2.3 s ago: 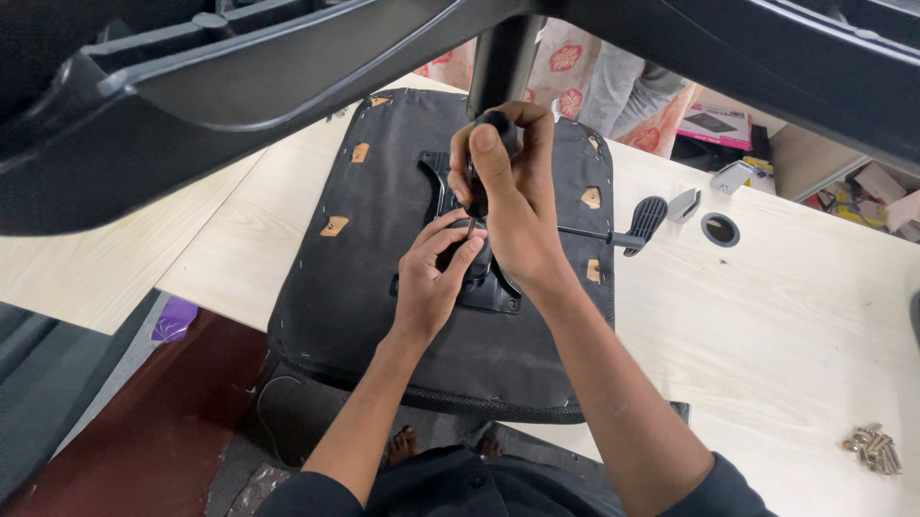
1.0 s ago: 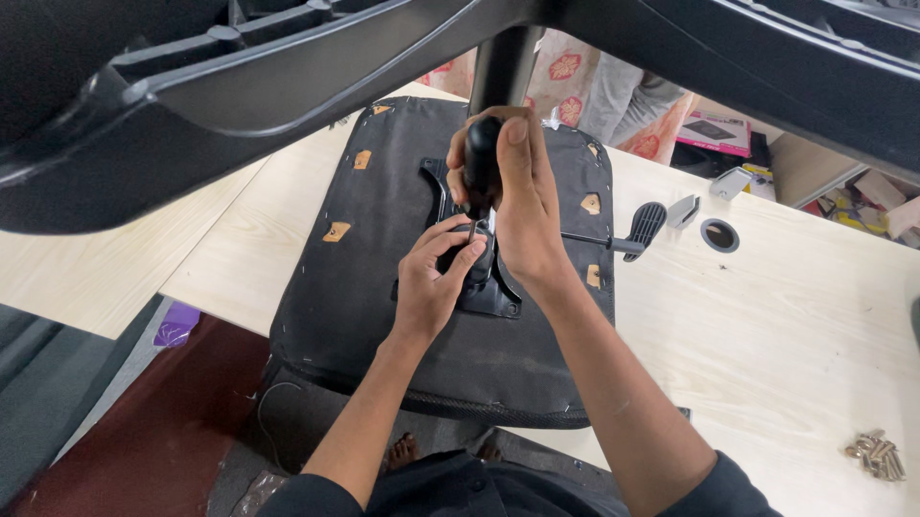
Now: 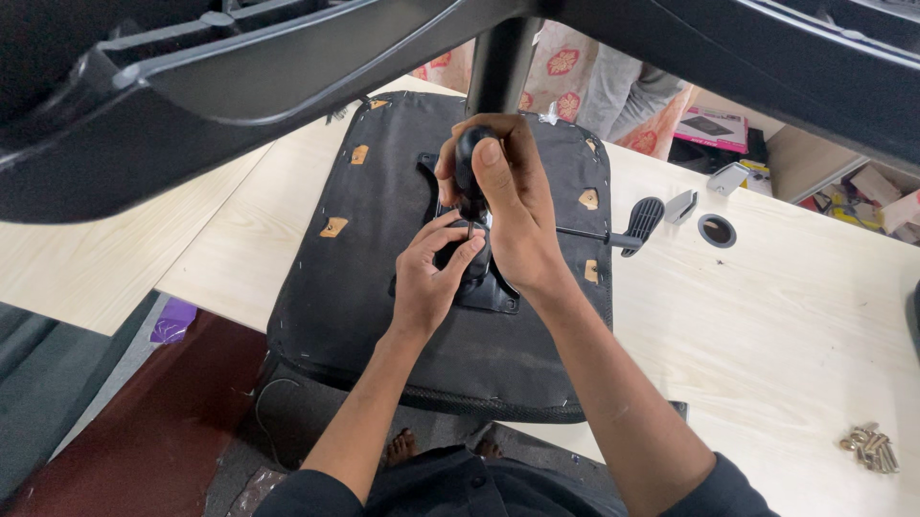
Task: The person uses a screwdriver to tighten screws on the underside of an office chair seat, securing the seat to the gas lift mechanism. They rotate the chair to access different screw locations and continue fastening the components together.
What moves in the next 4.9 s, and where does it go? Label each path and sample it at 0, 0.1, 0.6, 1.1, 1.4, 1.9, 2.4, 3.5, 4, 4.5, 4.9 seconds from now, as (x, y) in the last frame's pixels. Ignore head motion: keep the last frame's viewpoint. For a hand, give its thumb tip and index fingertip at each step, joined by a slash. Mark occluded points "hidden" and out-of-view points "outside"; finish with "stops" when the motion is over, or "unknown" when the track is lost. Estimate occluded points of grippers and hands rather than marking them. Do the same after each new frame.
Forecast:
black-handled screwdriver: (473, 184) (473, 184) (489, 175) (493, 167) (481, 171) (478, 174) (477, 170) (479, 166) (479, 171) (484, 170) (474, 172)
left hand: (479, 241)/(480, 237) (480, 241)/(479, 237) (484, 229)/(477, 220) (482, 218)/(491, 222) (485, 221)/(491, 226) (483, 221)/(485, 227) (483, 222)/(485, 222) (483, 221)/(483, 216) (484, 222)/(483, 221) stops
right hand: (490, 147)/(461, 137) (497, 146)/(457, 137) (507, 137)/(489, 123) (533, 127)/(491, 114) (516, 139)/(481, 124) (510, 145)/(483, 126) (509, 141)/(475, 126) (514, 134)/(471, 119) (497, 139)/(482, 120) (514, 140)/(483, 120) (510, 139)/(463, 126)

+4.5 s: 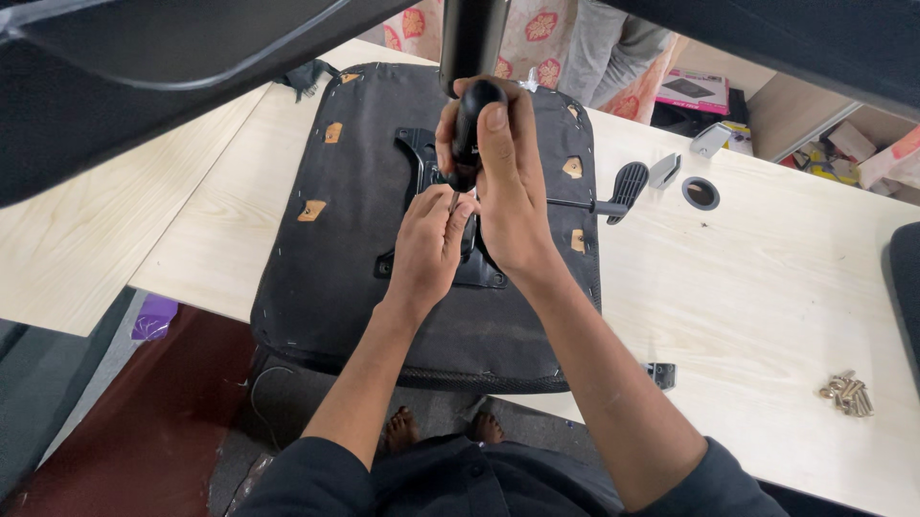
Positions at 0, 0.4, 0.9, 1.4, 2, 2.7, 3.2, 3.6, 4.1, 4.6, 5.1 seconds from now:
black-handled screwdriver: (466, 149) (455, 152) (455, 155) (456, 157) (458, 153) (448, 148) (451, 154) (561, 185) (564, 217) (542, 232) (538, 239)
left hand: (469, 204)/(471, 210) (472, 206)/(472, 208) (469, 205)/(468, 214) (469, 204)/(466, 209) (467, 203)/(465, 211) (468, 205)/(470, 207) (467, 205)/(466, 214) (472, 221)/(457, 193) (506, 287)/(494, 267) (519, 281)/(514, 271) (512, 282)/(511, 274)
right hand: (496, 117)/(462, 97) (491, 115)/(442, 104) (480, 122)/(444, 103) (468, 120)/(450, 101) (460, 118)/(459, 99) (476, 115)/(439, 106) (482, 121)/(435, 108) (526, 179)/(547, 174) (551, 210)/(566, 189) (523, 223)/(531, 208) (526, 222)/(538, 216)

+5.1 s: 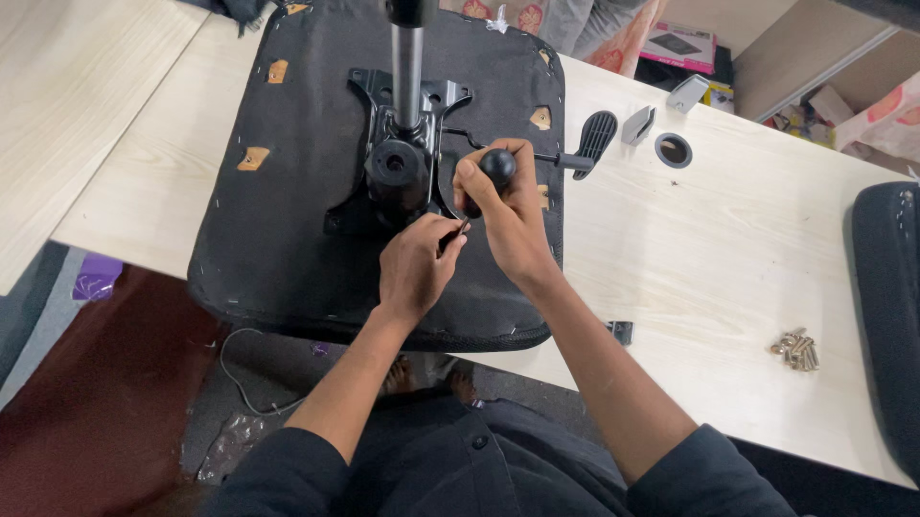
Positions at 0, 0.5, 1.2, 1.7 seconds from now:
black-handled screwdriver: (484, 187) (481, 182) (470, 184) (465, 187)
right hand: (470, 167)/(484, 161) (483, 157)/(483, 144) (490, 154)/(468, 150) (492, 153)/(462, 156)

